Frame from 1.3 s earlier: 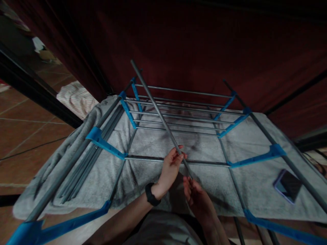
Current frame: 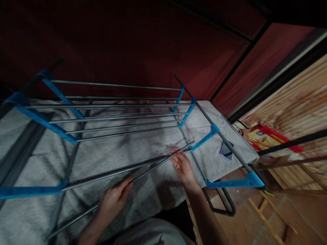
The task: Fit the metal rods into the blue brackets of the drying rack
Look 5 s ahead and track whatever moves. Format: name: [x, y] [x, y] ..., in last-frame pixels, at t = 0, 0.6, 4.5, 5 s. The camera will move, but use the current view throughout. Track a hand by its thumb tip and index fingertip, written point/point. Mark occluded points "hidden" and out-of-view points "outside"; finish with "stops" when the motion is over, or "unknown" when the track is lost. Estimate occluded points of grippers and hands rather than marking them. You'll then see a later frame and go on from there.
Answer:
gray metal rod: [137, 178] [133, 180] [158, 182] hidden
left hand: [130, 184]/[135, 181] [123, 188]/[126, 186] [95, 213]/[82, 208] outside
right hand: [177, 152]/[176, 152] [186, 153]/[187, 154] [193, 165]/[195, 167] unknown

